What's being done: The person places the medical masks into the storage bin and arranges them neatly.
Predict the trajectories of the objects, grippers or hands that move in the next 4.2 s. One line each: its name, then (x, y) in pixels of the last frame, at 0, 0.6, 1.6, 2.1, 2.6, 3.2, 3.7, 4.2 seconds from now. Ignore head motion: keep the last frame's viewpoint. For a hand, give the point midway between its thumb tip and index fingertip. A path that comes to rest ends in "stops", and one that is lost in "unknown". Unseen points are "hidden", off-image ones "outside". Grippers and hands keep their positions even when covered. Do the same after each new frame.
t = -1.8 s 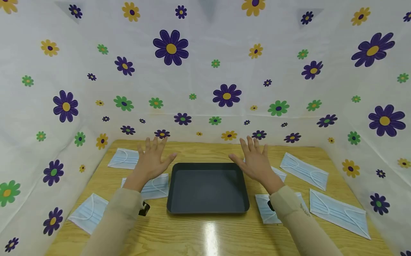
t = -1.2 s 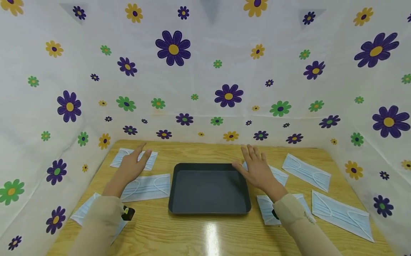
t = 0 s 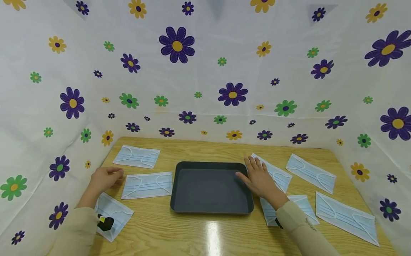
light blue medical mask: (148, 186) (148, 186) (145, 185) (143, 183) (144, 181) (143, 173) (150, 167) (165, 170)
left hand: (127, 170) (129, 174) (128, 173) (127, 170) (129, 170) (128, 165) (136, 160) (152, 161)

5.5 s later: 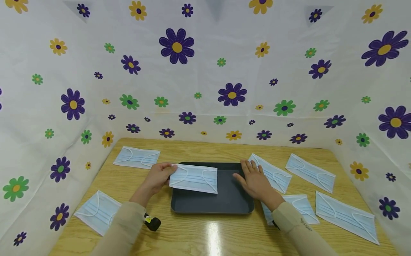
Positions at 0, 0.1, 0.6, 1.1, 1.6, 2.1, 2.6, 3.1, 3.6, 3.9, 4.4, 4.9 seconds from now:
light blue medical mask: (194, 178) (195, 179) (204, 181) (207, 183) stops
left hand: (180, 166) (181, 166) (189, 167) (193, 169) (191, 170) (183, 166) (167, 160) (139, 155) (125, 157) (116, 156) stops

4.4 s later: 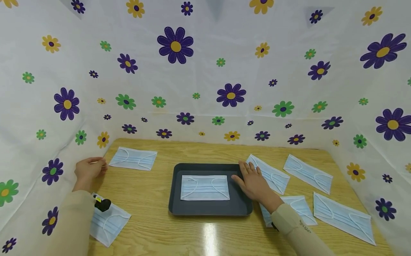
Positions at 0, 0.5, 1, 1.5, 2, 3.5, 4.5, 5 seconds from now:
light blue medical mask: (134, 159) (134, 159) (134, 158) (136, 158) (135, 159) (132, 160) (138, 157) (144, 155)
left hand: (108, 158) (110, 157) (113, 159) (116, 160) (115, 162) (116, 159) (122, 155) (128, 152)

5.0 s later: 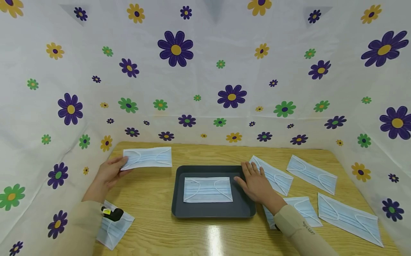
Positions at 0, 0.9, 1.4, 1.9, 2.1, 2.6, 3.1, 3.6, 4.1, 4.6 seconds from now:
light blue medical mask: (147, 158) (161, 164) (172, 170) (187, 173) (191, 174) (198, 176) (206, 182) (207, 184) stops
left hand: (131, 155) (146, 159) (155, 162) (170, 164) (175, 165) (182, 167) (191, 170) (192, 173) stops

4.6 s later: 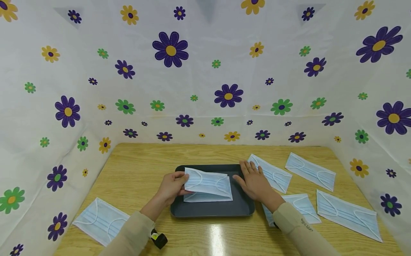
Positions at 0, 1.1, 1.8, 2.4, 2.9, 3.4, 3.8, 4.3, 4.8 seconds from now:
left hand: (191, 174) (190, 177) (191, 180) (186, 178) (172, 172) (135, 173) (116, 177) (101, 183) (99, 187)

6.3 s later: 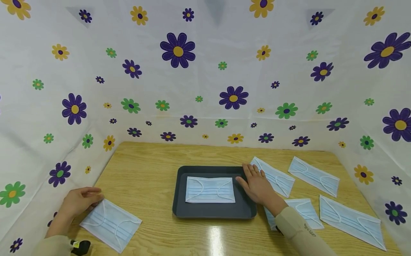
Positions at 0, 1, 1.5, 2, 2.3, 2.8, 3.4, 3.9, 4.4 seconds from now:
light blue medical mask: (111, 225) (113, 226) (115, 226) (122, 212) (125, 207) (132, 206) (132, 195) (138, 184) (156, 180)
left hand: (106, 191) (107, 198) (112, 200) (109, 196) (111, 192) (118, 191) (119, 186) (123, 178) (141, 172)

